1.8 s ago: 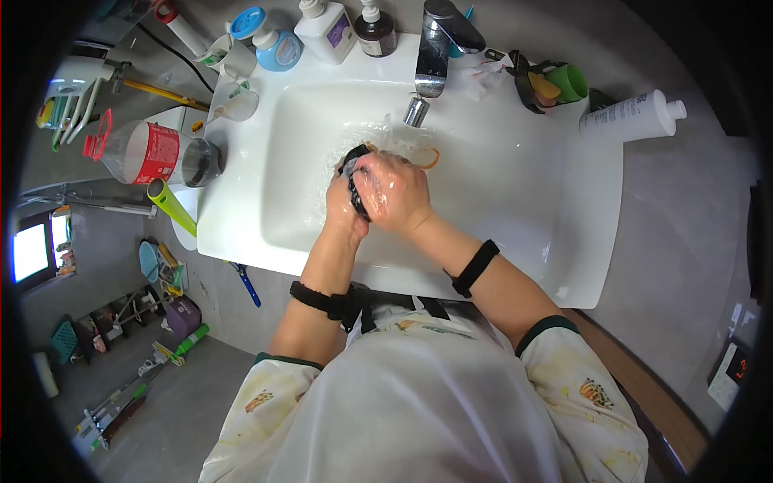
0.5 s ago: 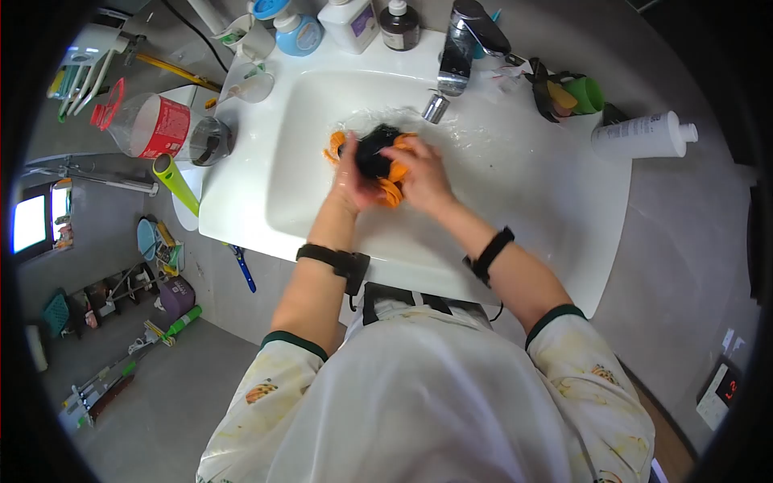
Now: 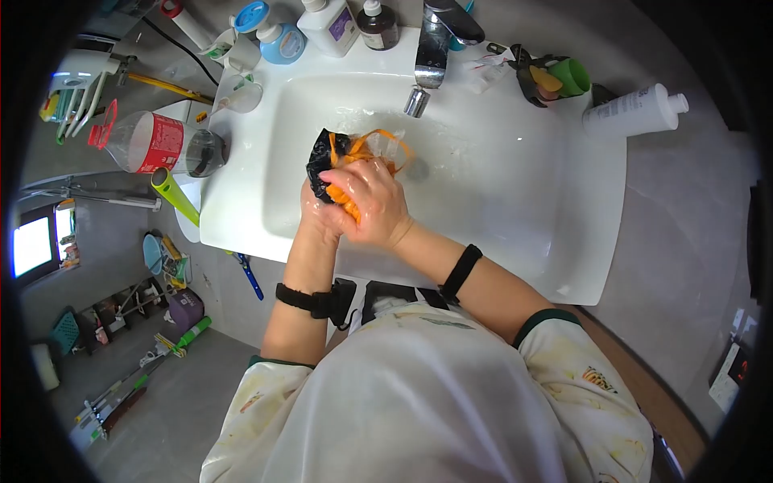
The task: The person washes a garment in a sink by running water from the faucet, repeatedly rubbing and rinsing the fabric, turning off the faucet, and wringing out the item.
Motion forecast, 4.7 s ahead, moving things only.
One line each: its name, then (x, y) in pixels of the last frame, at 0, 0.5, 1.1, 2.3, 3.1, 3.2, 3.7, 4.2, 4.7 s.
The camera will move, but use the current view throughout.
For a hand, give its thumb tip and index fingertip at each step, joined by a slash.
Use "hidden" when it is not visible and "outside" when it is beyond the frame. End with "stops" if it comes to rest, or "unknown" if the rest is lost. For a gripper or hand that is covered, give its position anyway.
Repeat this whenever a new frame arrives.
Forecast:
orange and black garment: (342, 169) (340, 191) (239, 213) (270, 213) (254, 198) (255, 195) (236, 190) (227, 195) (233, 186)
left hand: (327, 153)/(349, 147) (314, 178)/(317, 162) (169, 225)/(192, 189) (197, 221)/(212, 188) (198, 192)/(205, 167) (198, 188)/(206, 161) (186, 188)/(192, 163) (179, 194)/(187, 168) (185, 185)/(190, 160)
right hand: (331, 203)/(325, 176) (337, 156)/(336, 166) (418, 180)/(417, 176) (447, 220)/(452, 214) (450, 243)/(457, 240) (452, 245)/(459, 241) (462, 243)/(466, 242) stops

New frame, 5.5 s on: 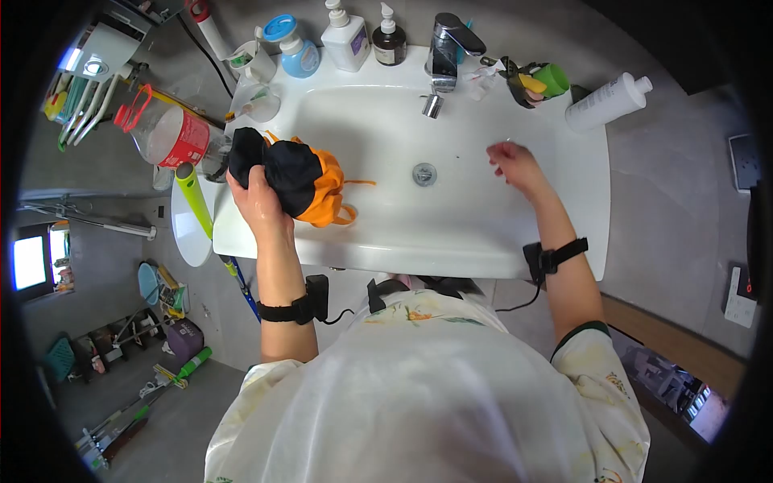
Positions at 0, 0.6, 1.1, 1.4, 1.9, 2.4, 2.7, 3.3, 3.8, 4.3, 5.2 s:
orange and black garment: (294, 178) (293, 179) (297, 180) (297, 181) (303, 186) (307, 190) (308, 193) (324, 191) (333, 193) (336, 186) (321, 179)
chrome swivel faucet nozzle: (432, 106) (432, 106) (432, 106) (432, 106) (432, 106) (432, 106) (433, 101) (450, 97) (446, 101) (445, 104) (446, 109)
left hand: (259, 165)/(245, 146) (261, 170)/(245, 155) (268, 172)/(249, 156) (270, 172)/(250, 155) (277, 175)/(257, 161) (285, 181)/(262, 164) (287, 185)/(264, 169) (305, 182)/(280, 163) (313, 184)/(290, 164) (318, 175)/(294, 157) (298, 170)/(270, 154)
right hand: (486, 150)/(489, 159) (475, 137)/(478, 144) (478, 113)/(483, 111) (477, 71)/(491, 48) (464, 57)/(474, 27) (472, 44)/(474, 24) (416, 102)/(422, 99) (439, 102)/(451, 90) (430, 98)/(441, 93) (429, 108)/(433, 107) (426, 196)/(424, 172)

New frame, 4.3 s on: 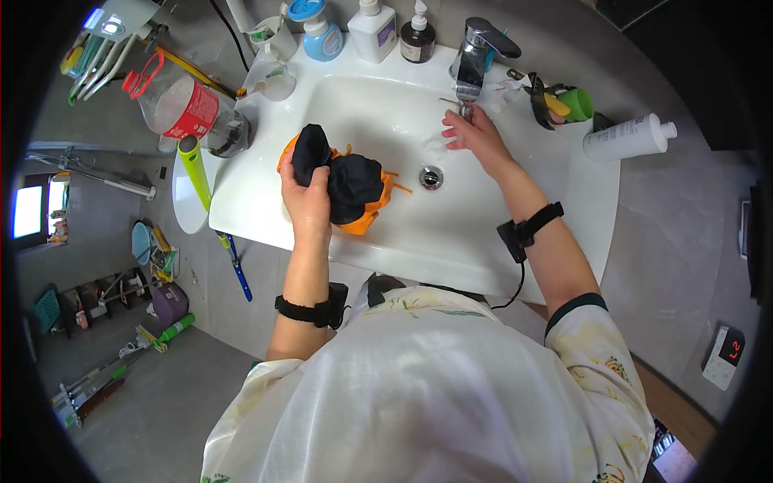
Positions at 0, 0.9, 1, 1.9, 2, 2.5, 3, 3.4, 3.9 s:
orange and black garment: (342, 181) (327, 173) (340, 171) (434, 181) (433, 182) (428, 196) (427, 196) (444, 186) (432, 179)
left hand: (325, 168)/(302, 145) (305, 161)/(278, 139) (323, 157)/(295, 133) (377, 157)/(366, 136) (385, 154)/(372, 136) (409, 177)/(411, 167) (427, 180)/(416, 186) (420, 171)/(421, 167) (417, 162)/(404, 164)
right hand: (448, 114)/(453, 113) (430, 200)/(432, 175) (429, 197)/(430, 173) (517, 177)/(535, 176) (494, 171)/(507, 165) (461, 194)/(469, 188) (456, 159)/(447, 165) (485, 166)/(484, 173) (464, 148)/(460, 155)

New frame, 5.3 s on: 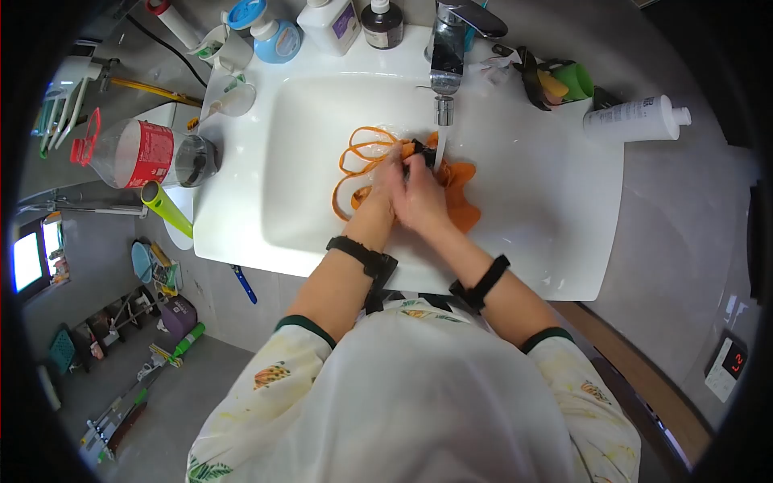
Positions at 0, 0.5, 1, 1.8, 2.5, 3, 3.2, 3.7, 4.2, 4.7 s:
orange and black garment: (423, 179) (421, 185) (416, 179) (411, 180) (397, 181) (355, 186) (375, 177) (385, 173) (378, 162) (385, 165)
left hand: (401, 149)/(421, 153) (414, 159)/(432, 162) (382, 149)/(404, 151) (410, 181)/(393, 159) (309, 156)/(273, 154) (375, 165)/(399, 166) (414, 169)/(432, 162) (412, 159)/(432, 154) (398, 157)/(421, 148) (403, 157)/(425, 151)
right hand: (424, 144)/(432, 145) (425, 142)/(434, 145) (459, 125)/(447, 134) (423, 199)/(436, 167) (491, 156)/(513, 141) (380, 223)/(392, 197) (422, 152)/(432, 152) (421, 149)/(436, 157) (415, 153)/(421, 144) (419, 143)/(423, 137)

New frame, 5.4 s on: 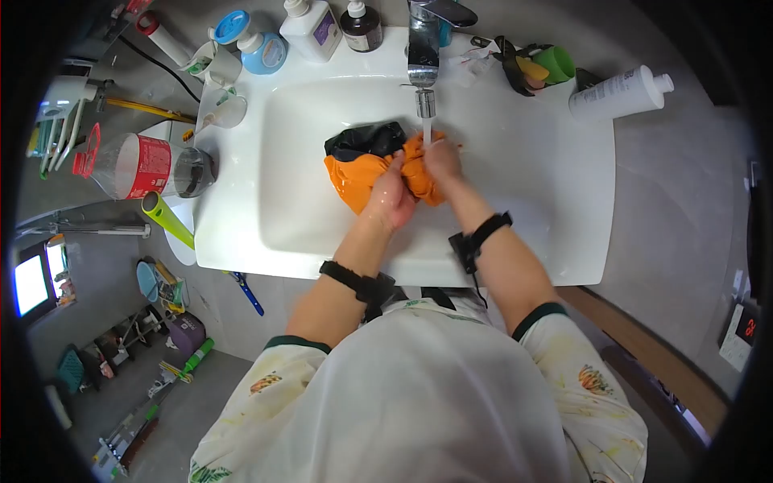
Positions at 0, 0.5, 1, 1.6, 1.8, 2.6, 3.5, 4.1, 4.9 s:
orange and black garment: (380, 164) (376, 169) (383, 167) (401, 178) (396, 172) (415, 174) (427, 168) (413, 168) (414, 175)
left hand: (396, 152)/(420, 150) (383, 156)/(415, 159) (393, 158)/(418, 157) (374, 155)/(353, 150) (356, 154)/(352, 143) (377, 167)/(380, 165) (386, 144)/(410, 144) (385, 140)/(408, 137) (383, 151)/(398, 148)
right hand: (410, 139)/(415, 137) (385, 191)/(391, 186) (413, 143)/(422, 144) (410, 163)/(423, 153) (432, 159)/(440, 151) (480, 142)/(463, 142) (395, 150)/(412, 143) (414, 135)/(417, 140) (419, 140)/(424, 148)

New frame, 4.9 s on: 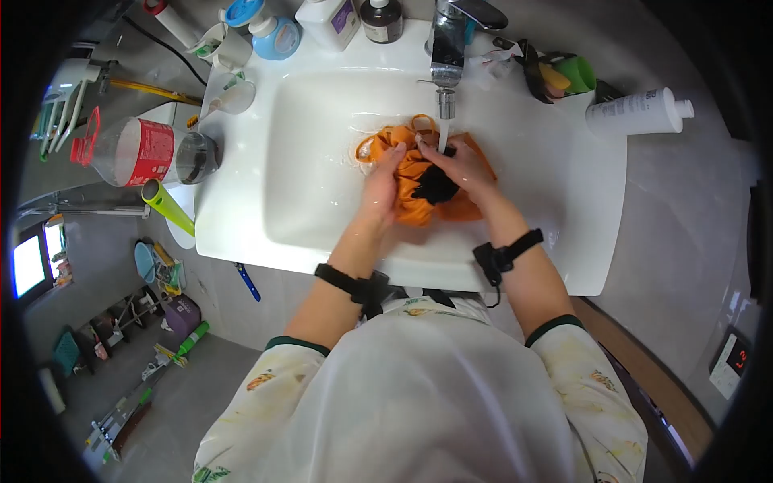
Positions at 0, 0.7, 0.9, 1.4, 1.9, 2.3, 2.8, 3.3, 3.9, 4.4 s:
orange and black garment: (426, 176) (435, 181) (428, 176) (426, 163) (430, 174) (428, 178) (432, 168) (410, 152) (400, 140) (428, 180)
left hand: (397, 149)/(412, 147) (412, 155)/(432, 157) (404, 142)/(422, 149) (390, 149)/(414, 146) (404, 143)/(423, 143) (408, 147)/(427, 149) (402, 172)/(389, 147) (340, 110)/(346, 110) (370, 139)/(399, 137) (353, 155)/(341, 163)
right hand: (434, 140)/(438, 148) (428, 134)/(437, 144) (429, 139)/(435, 142) (419, 134)/(429, 138) (441, 123)/(441, 133) (429, 136)/(432, 131) (479, 127)/(465, 127) (468, 123)/(476, 121) (366, 181)/(373, 163) (487, 139)/(504, 119)

